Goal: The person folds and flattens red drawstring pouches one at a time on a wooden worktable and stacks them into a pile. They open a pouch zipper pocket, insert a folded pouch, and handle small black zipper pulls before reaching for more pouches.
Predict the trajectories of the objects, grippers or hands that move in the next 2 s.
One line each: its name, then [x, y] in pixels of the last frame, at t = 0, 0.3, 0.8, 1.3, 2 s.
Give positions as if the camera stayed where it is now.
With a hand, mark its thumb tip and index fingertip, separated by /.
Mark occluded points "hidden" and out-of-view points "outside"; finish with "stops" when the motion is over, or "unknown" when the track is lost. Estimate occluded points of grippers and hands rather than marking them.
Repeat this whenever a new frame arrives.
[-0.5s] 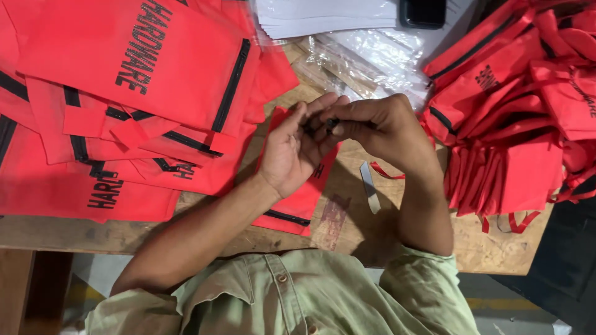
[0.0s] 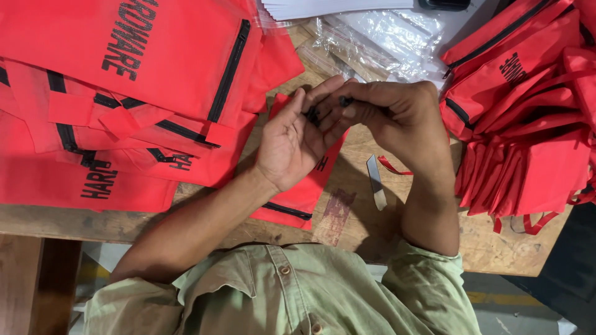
left hand: [299, 89]/[340, 79] [292, 86]/[338, 77] [286, 88]/[336, 79] [286, 89]/[336, 83] [291, 82]/[341, 78]
right hand: [346, 107]/[339, 89] [358, 107]/[346, 96] [354, 112]/[345, 96] [347, 110]/[345, 98] [431, 61]/[421, 69]

